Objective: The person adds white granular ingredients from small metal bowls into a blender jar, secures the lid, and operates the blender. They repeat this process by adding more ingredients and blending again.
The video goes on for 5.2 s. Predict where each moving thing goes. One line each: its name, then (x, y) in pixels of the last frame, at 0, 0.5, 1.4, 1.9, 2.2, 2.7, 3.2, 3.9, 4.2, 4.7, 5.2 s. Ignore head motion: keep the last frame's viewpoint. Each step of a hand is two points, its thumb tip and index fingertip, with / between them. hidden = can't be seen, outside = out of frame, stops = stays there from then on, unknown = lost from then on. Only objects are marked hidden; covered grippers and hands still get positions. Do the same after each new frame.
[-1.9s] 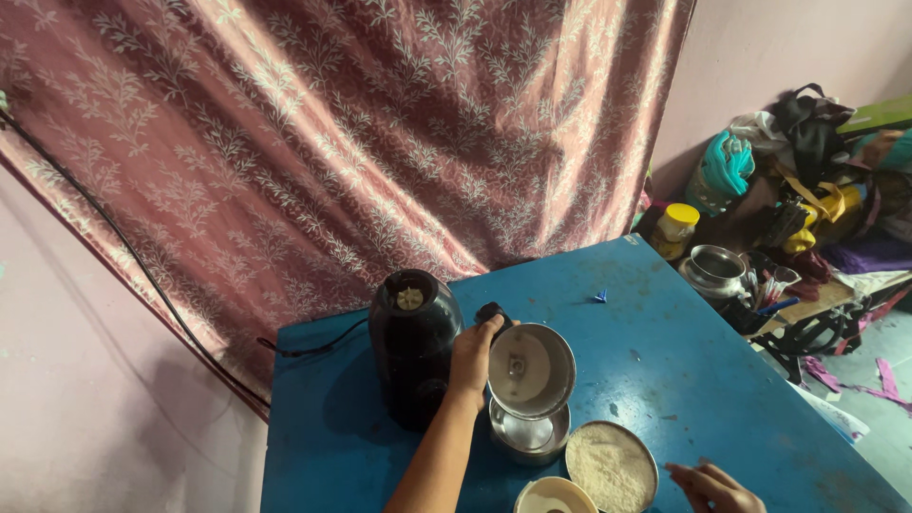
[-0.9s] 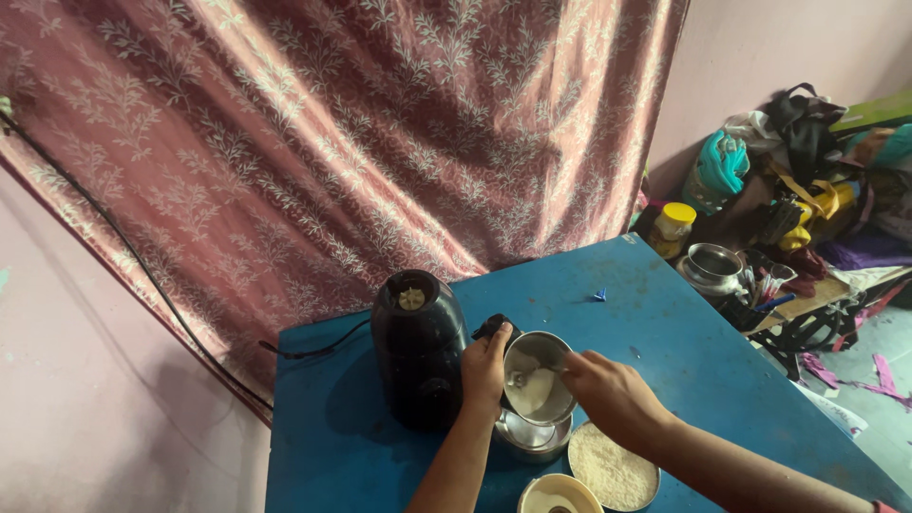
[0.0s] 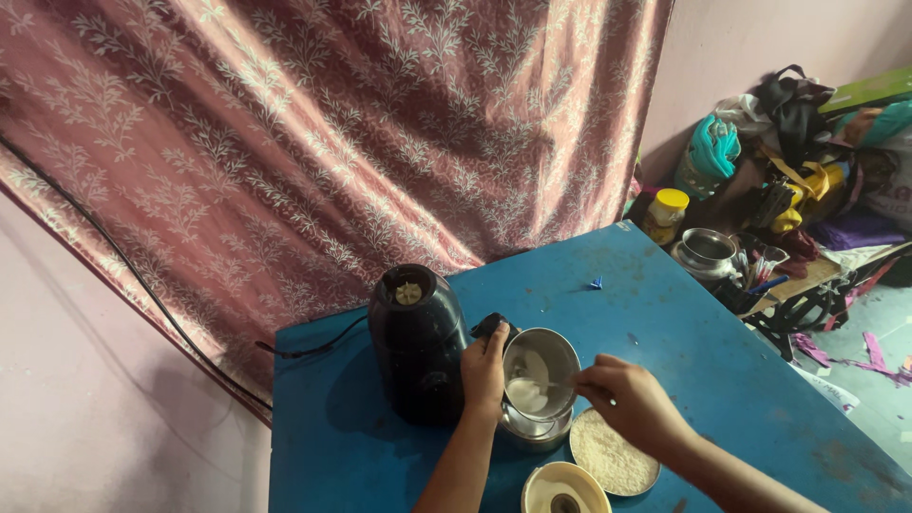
steel blender jar with black handle: (539, 372) (535, 372) (536, 367) (532, 362) (534, 363) (542, 373) (544, 370) (538, 369) (544, 372) (541, 368) (536, 348)
metal spoon: (563, 386) (537, 384) (562, 387) (556, 373) (564, 362) (563, 379) (577, 389) (558, 399) (561, 402) (564, 392) (576, 387)
left hand: (502, 326)/(514, 341) (499, 325)/(514, 333) (506, 319)/(517, 334) (492, 315)/(506, 328) (493, 316)/(509, 325) (512, 323)/(524, 333) (514, 322)/(525, 331) (507, 320)/(519, 326) (519, 326)/(527, 336) (510, 322)/(523, 327) (501, 309)/(514, 311)
right hand: (580, 390)/(572, 375) (553, 400)/(536, 385) (572, 392)/(569, 383) (585, 378)/(576, 375) (592, 384)/(579, 364) (581, 392)/(574, 381) (584, 396)/(584, 387) (568, 403)/(567, 394) (576, 402)/(571, 402) (589, 396)/(579, 396) (611, 389)/(603, 390)

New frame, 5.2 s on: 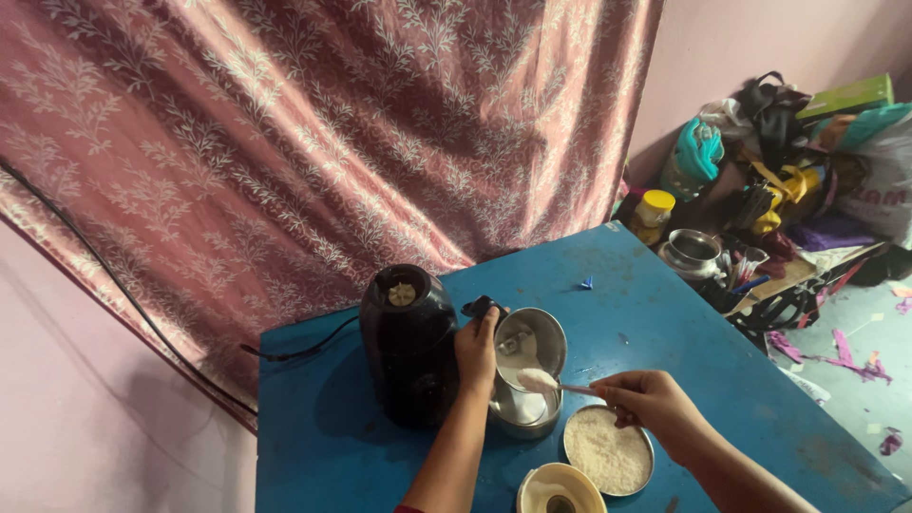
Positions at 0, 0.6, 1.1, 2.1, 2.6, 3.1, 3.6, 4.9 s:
steel blender jar with black handle: (527, 349) (516, 318) (520, 325) (468, 432) (480, 418) (482, 412) (474, 411) (469, 441)
metal spoon: (567, 388) (564, 401) (548, 400) (537, 402) (509, 426) (519, 420) (516, 395) (517, 417)
left hand: (492, 310)/(505, 311) (473, 287)/(490, 288) (473, 293)/(489, 296) (412, 429)/(428, 421) (438, 411)/(440, 407) (429, 410)/(444, 410) (422, 411)/(437, 408) (429, 437)/(432, 432)
right hand: (602, 389)/(594, 391) (585, 406)/(583, 403) (569, 419)/(562, 405) (578, 410)/(567, 394) (518, 425)/(518, 420) (536, 406)/(532, 411) (545, 377)/(537, 379) (558, 421)/(542, 407)

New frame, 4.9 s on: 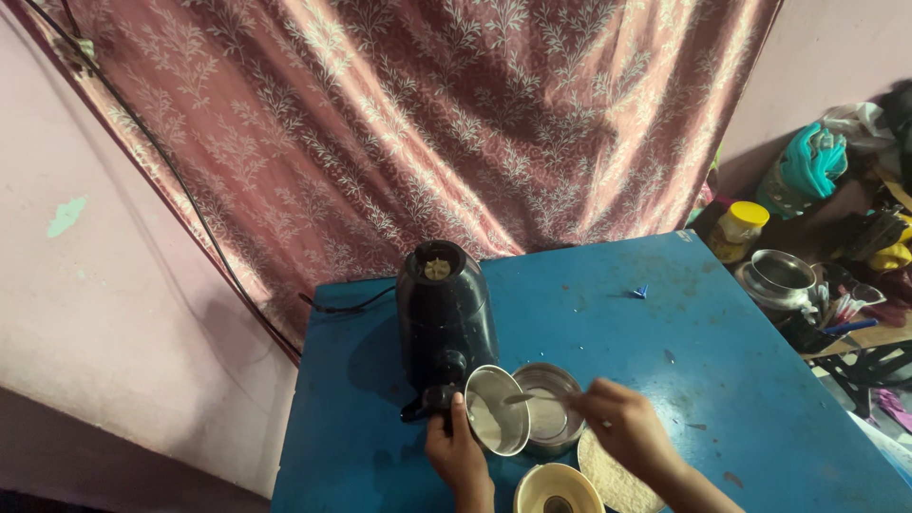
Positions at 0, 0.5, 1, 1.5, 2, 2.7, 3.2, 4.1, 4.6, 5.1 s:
steel blender jar with black handle: (493, 409) (507, 408) (511, 409) (505, 399) (481, 415) (492, 416) (502, 409) (497, 397) (472, 401) (481, 403)
metal spoon: (543, 396) (518, 413) (531, 423) (547, 386) (574, 393) (530, 416) (520, 425) (552, 400) (559, 409) (558, 373)
left hand: (455, 397)/(460, 393) (468, 397)/(469, 383) (468, 393)/(476, 388) (463, 384)/(474, 384) (440, 401)/(447, 399) (450, 400)/(456, 394) (461, 395)/(461, 380) (458, 392)/(462, 384) (427, 399)/(436, 395) (432, 396)/(439, 386)
right hand: (584, 408)/(569, 391) (549, 424)/(538, 412) (550, 413)/(551, 422) (580, 378)/(573, 381) (592, 394)/(590, 386) (567, 424)/(548, 412) (545, 437)/(534, 427) (583, 397)/(571, 396) (584, 415)/(575, 403) (592, 403)/(584, 390)

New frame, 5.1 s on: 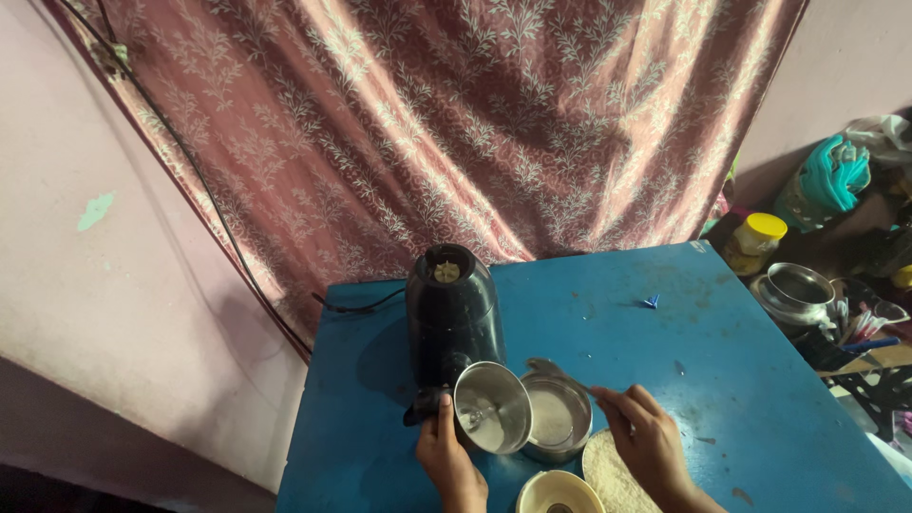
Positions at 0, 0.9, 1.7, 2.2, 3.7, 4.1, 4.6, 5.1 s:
steel blender jar with black handle: (490, 408) (508, 414) (530, 413) (537, 409) (525, 382) (546, 379) stops
metal spoon: (569, 380) (531, 401) (541, 443) (557, 430) (610, 395) (602, 400) stops
left hand: (442, 398)/(449, 389) (458, 392)/(467, 379) (487, 389)/(495, 382) (492, 385)/(498, 377) (563, 378)/(542, 382) (585, 396)/(566, 385) (595, 431)/(588, 418) (604, 429)/(594, 415)
right hand: (602, 412)/(595, 398) (578, 433)/(554, 403) (559, 444)/(553, 444) (582, 421)/(581, 427) (647, 414)/(642, 408) (619, 415)/(616, 403) (613, 422)/(607, 408) (609, 426)/(602, 416)

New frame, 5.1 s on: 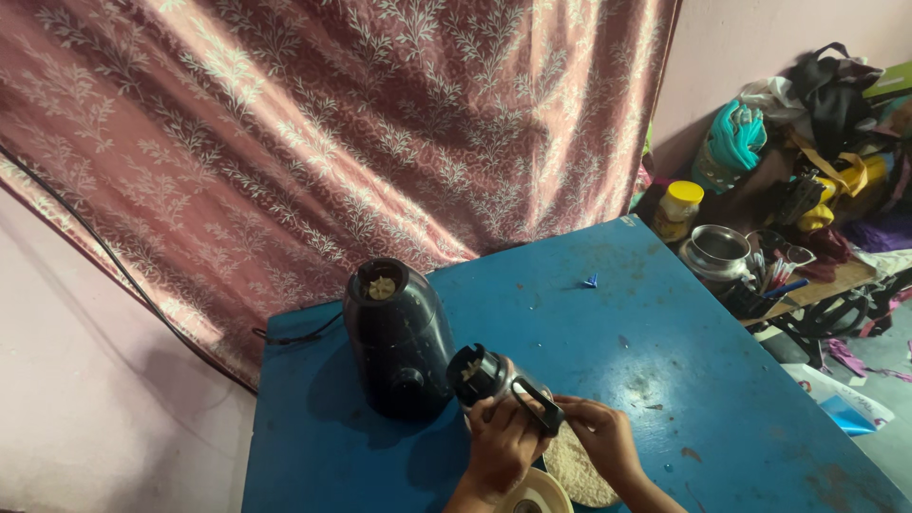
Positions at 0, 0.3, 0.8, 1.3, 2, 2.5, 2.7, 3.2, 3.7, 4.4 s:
steel blender jar with black handle: (492, 389) (492, 388) (484, 390) (471, 395) (427, 483) (411, 449) (408, 447) (417, 452) stops
metal spoon: (551, 402) (552, 403) (546, 398) (540, 393) (470, 476) (435, 425) (435, 425) (439, 420) (447, 410) (447, 410)
shallow metal bowl of white grains: (584, 462) (584, 462) (584, 462) (584, 462) (584, 462) (584, 462) (584, 462) (584, 462) (589, 464) (610, 443)
left hand: (554, 428)/(542, 415) (544, 416)/(528, 405) (532, 419)/(522, 409) (515, 407)/(499, 400) (399, 455)/(402, 444) (377, 439)/(398, 435) (378, 438)/(401, 435) (415, 481)/(417, 483) (524, 468)/(516, 464) (570, 437)/(560, 434)
right hand: (564, 419)/(557, 411) (563, 415)/(553, 405) (553, 416)/(545, 411) (568, 407)/(561, 395) (502, 465)/(499, 442) (592, 458)/(588, 422) (590, 482)/(586, 420) (458, 395)/(449, 384) (613, 412)/(614, 407) (655, 425)/(650, 415)

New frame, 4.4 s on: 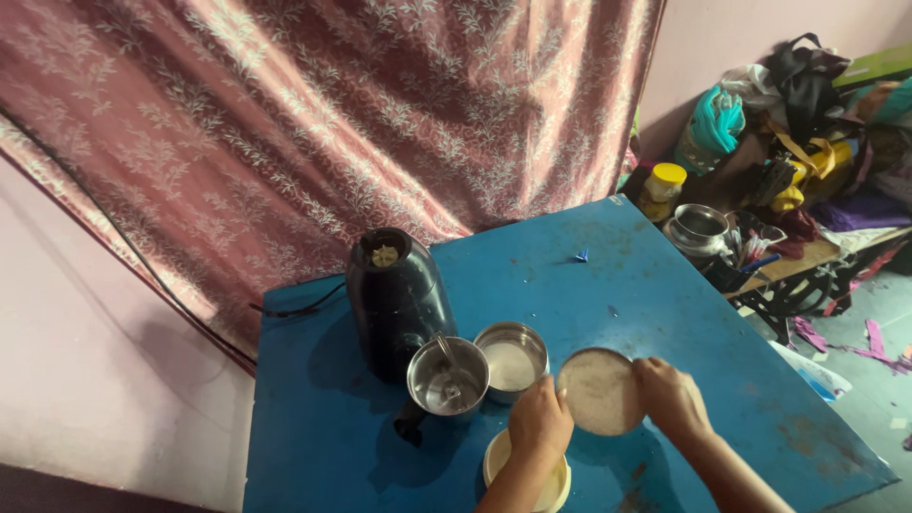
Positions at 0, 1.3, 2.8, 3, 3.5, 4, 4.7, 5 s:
metal spoon: (449, 359) (466, 362) (459, 338) (482, 339) (487, 357) (454, 342) (467, 338) (492, 351)
shallow metal bowl of white grains: (601, 392) (393, 363) (408, 360) (390, 355) (395, 357) (415, 358) (410, 358) (383, 353)
left hand: (564, 388)/(554, 388) (351, 382)/(367, 369) (368, 377)/(380, 365) (352, 375)/(362, 364) (357, 375)/(369, 362) (373, 372)/(387, 360) (368, 372)/(383, 360) (342, 375)/(355, 364)
right hand: (641, 380)/(637, 371) (469, 349)/(463, 342) (501, 316)/(497, 315) (524, 320)/(520, 317) (516, 379)/(509, 366) (484, 342)/(481, 332) (511, 325)/(505, 323) (527, 344)/(523, 337)

